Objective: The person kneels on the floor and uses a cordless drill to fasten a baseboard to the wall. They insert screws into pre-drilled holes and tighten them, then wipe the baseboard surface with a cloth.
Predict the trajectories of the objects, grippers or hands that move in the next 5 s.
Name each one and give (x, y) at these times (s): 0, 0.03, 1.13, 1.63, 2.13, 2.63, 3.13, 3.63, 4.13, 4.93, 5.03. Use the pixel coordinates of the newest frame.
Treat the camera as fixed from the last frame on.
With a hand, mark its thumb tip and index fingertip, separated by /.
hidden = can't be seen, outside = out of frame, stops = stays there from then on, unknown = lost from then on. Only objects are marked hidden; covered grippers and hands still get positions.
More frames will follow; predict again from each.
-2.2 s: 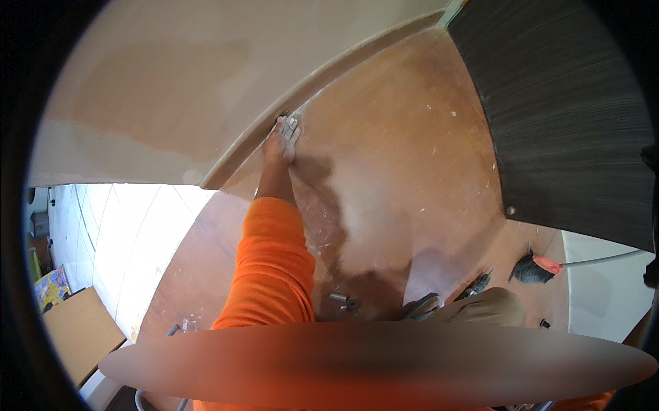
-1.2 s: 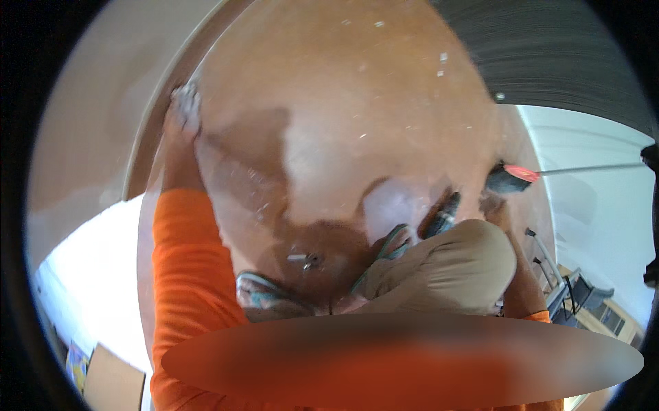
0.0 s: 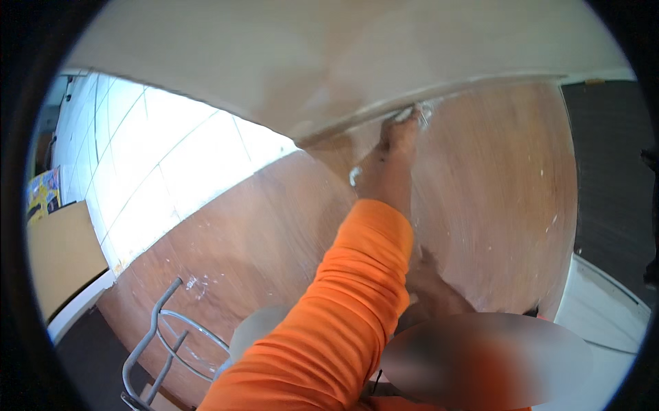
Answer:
blue cordless drill: (493, 333) (493, 333) (493, 333) (493, 333) (493, 333) (493, 333) (493, 333) (493, 333) (497, 332) (520, 332) (535, 323)
left hand: (415, 104)/(397, 111) (416, 103)/(397, 110) (396, 94)/(398, 91) (383, 90)/(381, 86) (365, 81)/(364, 77) (370, 82)/(374, 81) (372, 83)/(373, 81) (371, 82)/(374, 79) (367, 83)/(369, 80) stops
right hand: (390, 236)/(389, 214) (386, 235)/(386, 213) (358, 210)/(353, 202) (523, 279)/(523, 275) (508, 308)/(505, 308) (503, 307)/(501, 308) (490, 311)/(489, 310) (492, 325)/(497, 324) (468, 341)/(479, 335) (485, 331)/(499, 329) (501, 321)/(513, 319)

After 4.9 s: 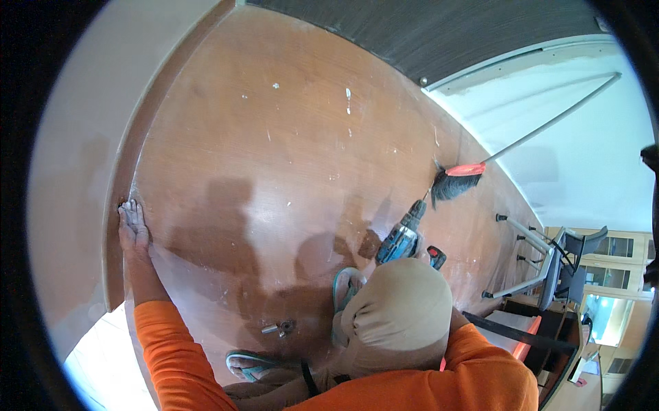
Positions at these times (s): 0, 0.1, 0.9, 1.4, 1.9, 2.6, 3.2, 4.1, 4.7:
blue cordless drill: (403, 240) (401, 220) (289, 170) (277, 200) (216, 291) (195, 220) (186, 206) stops
left hand: (120, 209)/(124, 202) (121, 209)/(126, 202) (134, 201)/(139, 192) (133, 204)/(138, 195) (139, 202)/(143, 196) (140, 203)/(142, 201) (127, 212)/(130, 204) (127, 207)/(127, 199) (128, 205)/(126, 200)
right hand: (400, 250)/(412, 234) (398, 232)/(410, 216) (334, 165)/(321, 147) (323, 188)/(309, 171) (286, 290)/(238, 232) (233, 208)/(194, 190) (207, 191)/(179, 183) stops

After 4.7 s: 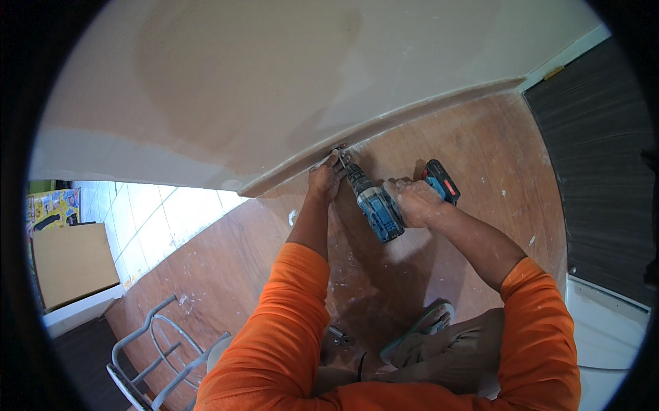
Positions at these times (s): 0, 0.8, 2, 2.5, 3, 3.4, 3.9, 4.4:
right hand: (402, 214)/(391, 184) (403, 214)/(396, 191) (404, 211)/(397, 189) (403, 211)/(398, 189) (405, 209)/(398, 187) (405, 202)/(398, 184) (405, 201)/(397, 184) (403, 195)/(397, 181)

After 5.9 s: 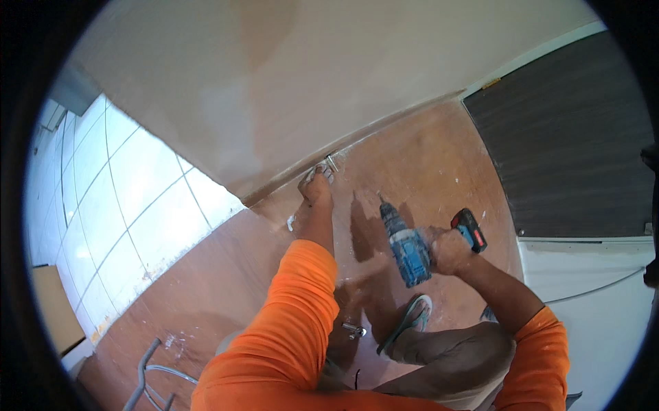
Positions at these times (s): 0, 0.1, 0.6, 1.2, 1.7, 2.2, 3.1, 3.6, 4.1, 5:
blue cordless drill: (410, 250) (403, 260) (370, 233) (396, 240) (383, 227) (379, 224) (368, 218) (362, 212) stops
left hand: (319, 166)/(317, 165) (321, 169)/(320, 168) (277, 195)/(272, 201) (314, 212)/(300, 214) (308, 181)/(312, 180) (317, 173)/(324, 170) (315, 169)/(324, 169) (315, 163)/(321, 164) stops
right hand: (427, 259)/(423, 237) (415, 266)/(411, 246) (391, 234)/(382, 217) (416, 241)/(409, 226) (398, 223)/(393, 210) (391, 220)/(387, 207) (381, 212)/(373, 198) (378, 205)/(370, 192) stops

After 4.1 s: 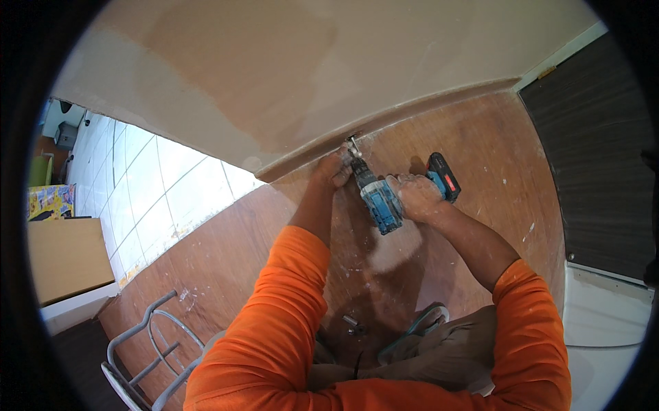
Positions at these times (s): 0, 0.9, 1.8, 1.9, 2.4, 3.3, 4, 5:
left hand: (343, 143)/(353, 143) (347, 144)/(351, 146) (345, 139)/(352, 145) (348, 144)/(352, 155) (375, 162)/(360, 167) (377, 161)/(360, 166) (372, 160)/(362, 167) (372, 158)/(369, 166)

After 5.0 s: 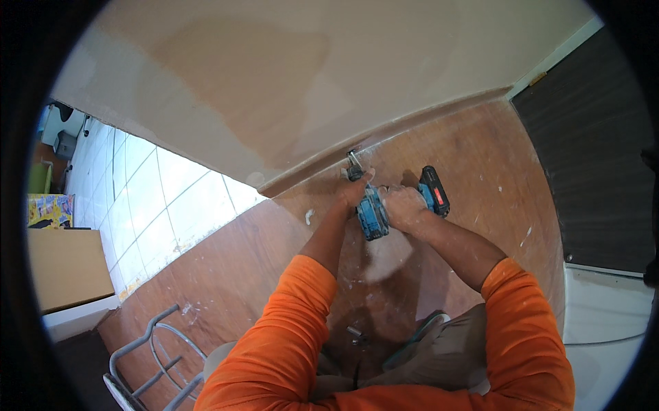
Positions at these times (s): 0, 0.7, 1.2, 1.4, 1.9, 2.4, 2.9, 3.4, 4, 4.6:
blue cordless drill: (373, 210) (371, 207) (370, 209) (361, 231) (282, 281) (258, 279) (251, 277) (256, 271) (261, 273) (269, 281)
small silver metal cylinder: (354, 332) (354, 332) (354, 332) (354, 332) (354, 332) (354, 332) (354, 332) (354, 332) (341, 290) (373, 202)
left hand: (371, 172)/(368, 179) (370, 168)/(366, 176) (370, 174)/(366, 180) (367, 201)/(356, 198) (284, 254)/(284, 246) (258, 257)/(257, 251) (256, 254)/(250, 243) (260, 249)/(252, 229) (265, 248)/(246, 215) (271, 242)/(246, 221)
right hand: (390, 206)/(387, 196) (388, 206)/(386, 195) (391, 214)/(384, 193) (389, 247)/(378, 216) (444, 238)/(442, 217) (448, 241)/(449, 226) (456, 242)/(455, 225) (365, 314)/(364, 304) (344, 292)/(335, 284) (372, 207)/(370, 199)

